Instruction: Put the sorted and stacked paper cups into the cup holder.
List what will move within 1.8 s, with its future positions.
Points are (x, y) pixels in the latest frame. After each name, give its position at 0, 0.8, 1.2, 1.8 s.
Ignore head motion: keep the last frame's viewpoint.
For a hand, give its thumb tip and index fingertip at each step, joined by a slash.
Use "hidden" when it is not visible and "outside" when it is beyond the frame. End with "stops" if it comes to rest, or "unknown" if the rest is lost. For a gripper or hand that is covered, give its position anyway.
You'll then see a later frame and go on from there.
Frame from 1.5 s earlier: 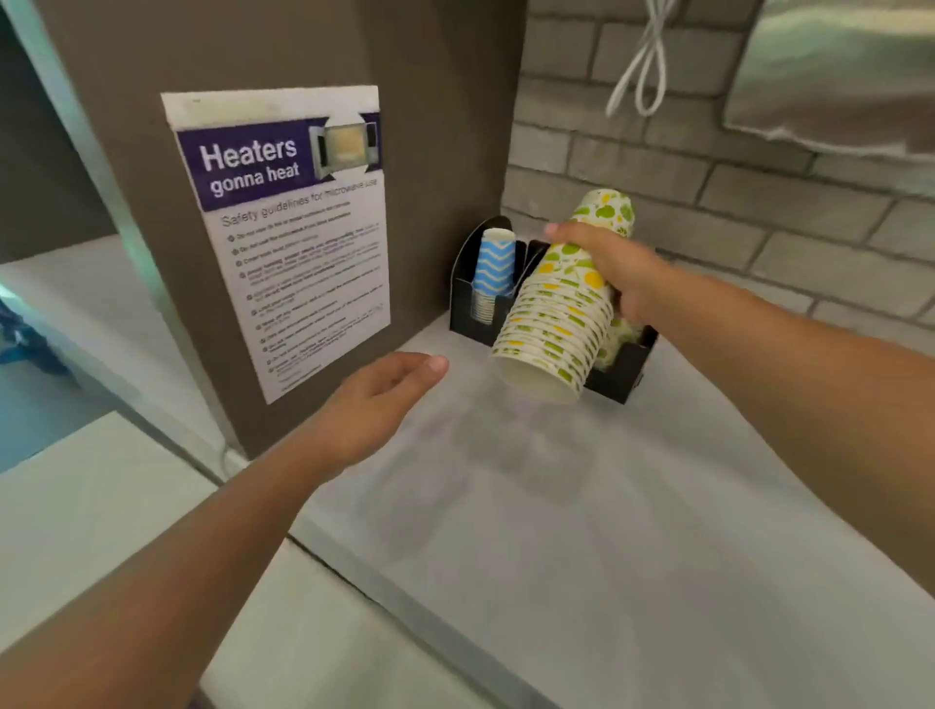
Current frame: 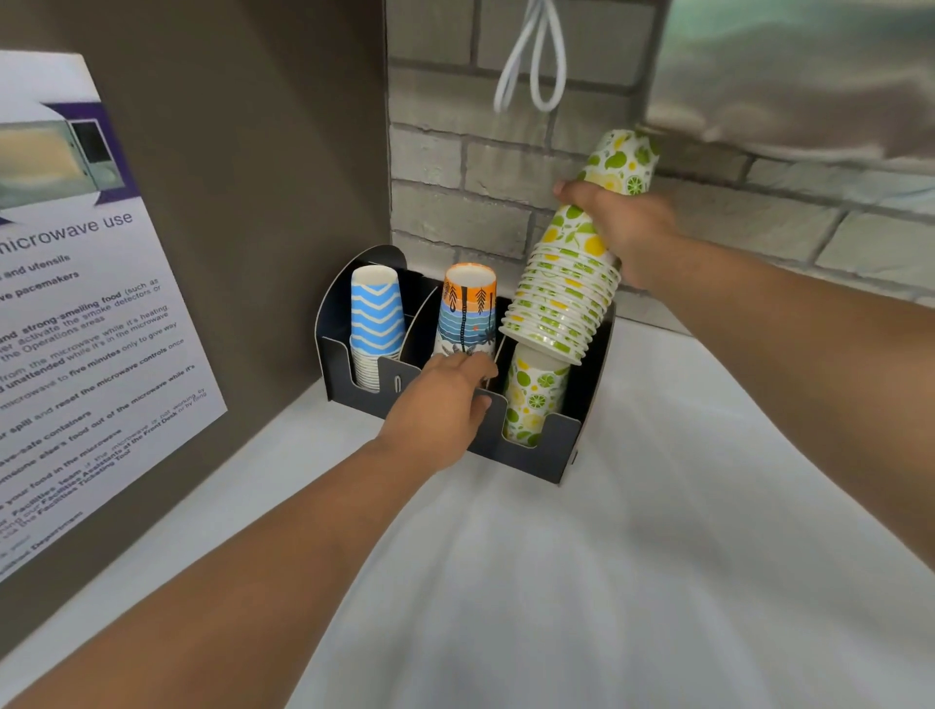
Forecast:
stack of green and yellow lemon-print paper cups: (580, 250) (559, 272) (544, 347) (544, 351)
left hand: (485, 391)/(491, 365) (478, 406)/(488, 370) (475, 411)/(488, 369) (474, 412)/(487, 369)
right hand: (546, 182)/(583, 206) (509, 242)/(575, 232) (495, 341)/(579, 271) (509, 358)/(580, 260)

